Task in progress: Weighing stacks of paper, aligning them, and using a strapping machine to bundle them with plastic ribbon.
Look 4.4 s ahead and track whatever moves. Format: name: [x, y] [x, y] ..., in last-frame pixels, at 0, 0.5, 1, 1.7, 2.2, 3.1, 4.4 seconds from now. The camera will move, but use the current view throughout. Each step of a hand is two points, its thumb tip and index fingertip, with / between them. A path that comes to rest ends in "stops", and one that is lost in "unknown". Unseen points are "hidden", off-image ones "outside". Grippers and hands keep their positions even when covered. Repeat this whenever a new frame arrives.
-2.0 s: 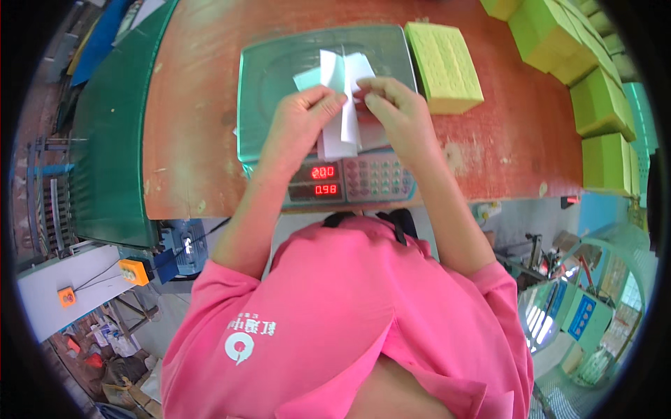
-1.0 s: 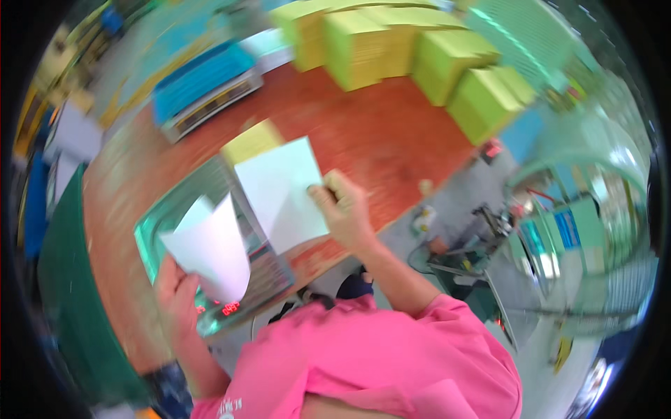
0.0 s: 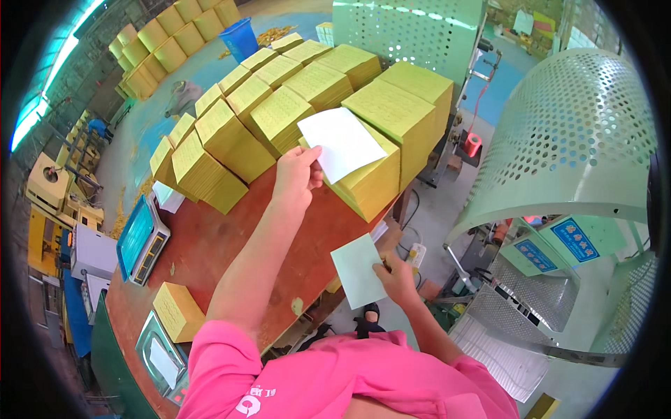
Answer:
stack of yellow paper: [363, 178] [363, 178] [363, 178] [361, 178] [365, 179] [313, 239] [317, 251]
white paper sheet: [342, 144] [342, 146] [343, 146] [349, 155] [355, 153] hidden [263, 220]
white paper sheet: [360, 271] [361, 264] [374, 252] [387, 200] [390, 206] [390, 247] [374, 238]
left hand: [318, 148]/[313, 156] [321, 156]/[315, 172] [317, 153]/[308, 174] [342, 135]/[335, 124] [347, 133]/[339, 126] [265, 232]/[254, 211] [261, 242]/[284, 238]
right hand: [375, 266]/[377, 261] [376, 261]/[378, 256] [390, 249]/[387, 244] [403, 204]/[399, 195] [405, 209]/[402, 200] [389, 250]/[379, 246] [363, 254]/[363, 236]

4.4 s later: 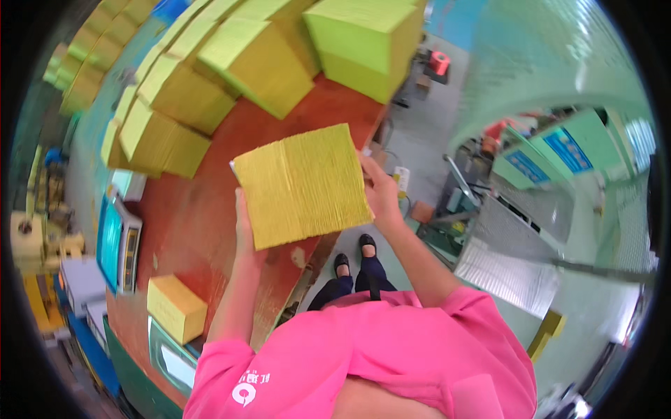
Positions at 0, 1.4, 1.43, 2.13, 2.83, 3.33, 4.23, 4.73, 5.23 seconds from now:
stack of yellow paper: [303, 185] [521, 263] [521, 263] [519, 265] [520, 267] [521, 266] [519, 269] [516, 268] [533, 253]
white paper sheet: [233, 167] hidden hidden hidden hidden hidden hidden hidden [518, 241]
left hand: [237, 192]/[261, 180] [513, 249]/[509, 246] [513, 249]/[509, 246] unknown
right hand: [356, 177]/[353, 155] [545, 272]/[544, 262] [546, 272]/[544, 262] [550, 273]/[544, 267] [548, 274]/[544, 269] [547, 274]/[542, 271] [549, 273]/[548, 269] [543, 272]/[538, 266] [559, 268]/[559, 260]

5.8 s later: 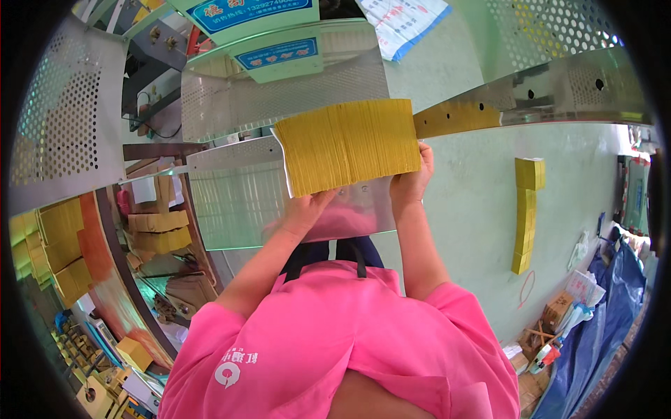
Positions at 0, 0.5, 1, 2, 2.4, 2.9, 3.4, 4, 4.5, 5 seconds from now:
stack of yellow paper: [348, 146] [347, 147] [348, 145] [350, 146] [342, 148] [342, 139] [315, 178] [316, 177] [310, 161] [299, 122]
left hand: [334, 191]/[328, 178] [327, 192]/[304, 159] [329, 189]/[299, 150] [322, 194]/[315, 176] [318, 192]/[306, 173] [304, 185]/[291, 155] [247, 170]/[263, 174] [247, 178]/[264, 167] [249, 163]/[266, 146] [240, 133]/[248, 113]
right hand: [408, 146]/[410, 147] [329, 161]/[332, 106] [288, 160]/[277, 108] [309, 164]/[302, 112] [418, 183]/[430, 152] [377, 179]/[386, 157] [373, 165]/[371, 166] [379, 166]/[367, 154] [376, 151]/[365, 132] [359, 115]/[352, 95]

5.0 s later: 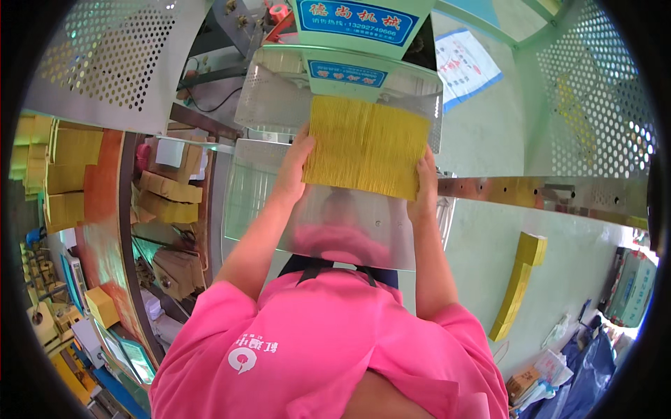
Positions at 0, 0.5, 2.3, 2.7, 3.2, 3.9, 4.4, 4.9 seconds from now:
stack of yellow paper: [367, 148] [380, 148] [332, 189] [368, 252] [469, 344] [531, 322] [536, 301] [526, 278]
white paper sheet: hidden hidden [386, 194] [418, 256] hidden hidden hidden hidden
left hand: [312, 138]/[320, 121] [339, 143]/[339, 123] [268, 178]/[279, 175] [343, 227]/[352, 224] [486, 323]/[482, 322] [550, 306]/[545, 302] [547, 297]/[544, 288] [531, 274]/[529, 266]
right hand: [421, 160]/[417, 139] [430, 160]/[424, 138] [394, 193]/[380, 188] [410, 265]/[407, 251] [471, 359]/[473, 348] [522, 337]/[522, 330] [531, 314]/[528, 308] [524, 290]/[522, 285]

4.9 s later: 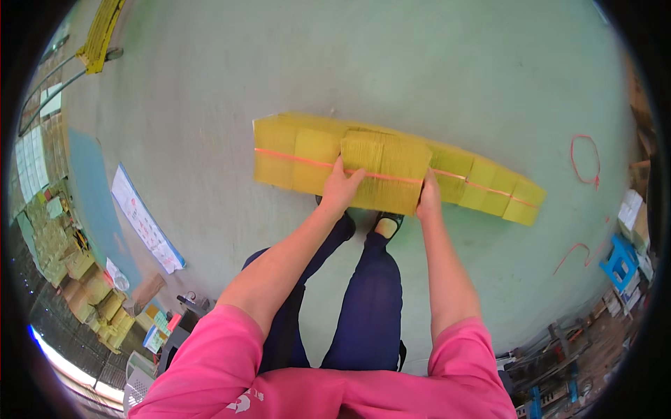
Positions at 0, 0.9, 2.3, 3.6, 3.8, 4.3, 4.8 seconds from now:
left hand: [366, 176]/[350, 158] [326, 202]/[312, 184] [400, 408]/[404, 401] outside stops
right hand: [426, 169]/[416, 162] [419, 171]/[415, 168] [328, 368]/[331, 363] outside outside outside outside

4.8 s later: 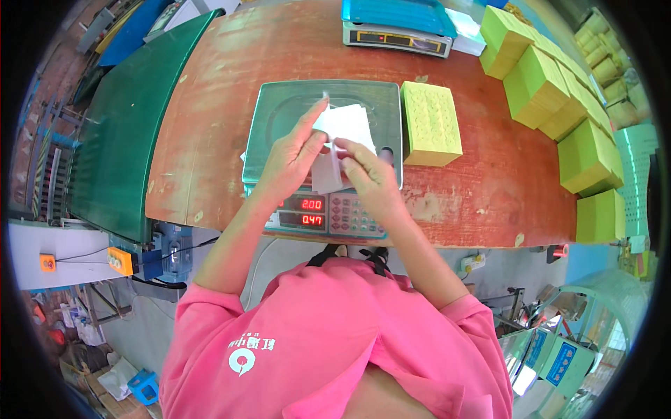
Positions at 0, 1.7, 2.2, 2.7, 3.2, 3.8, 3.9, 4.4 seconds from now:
white paper sheet: [326, 159] [305, 117] [467, 215] [547, 77] [529, 56] stops
white paper sheet: hidden [357, 133] [512, 222] [527, 204] stops
left hand: [322, 138]/[327, 117] [302, 157]/[316, 131] [452, 197]/[454, 195] [539, 77]/[537, 71] [522, 53]/[518, 51] [526, 60]/[518, 46] [525, 59]/[517, 46] [524, 61]/[519, 53]
right hand: [347, 162]/[341, 144] [383, 141]/[387, 131] [525, 227]/[526, 227] [537, 207]/[537, 207] stops

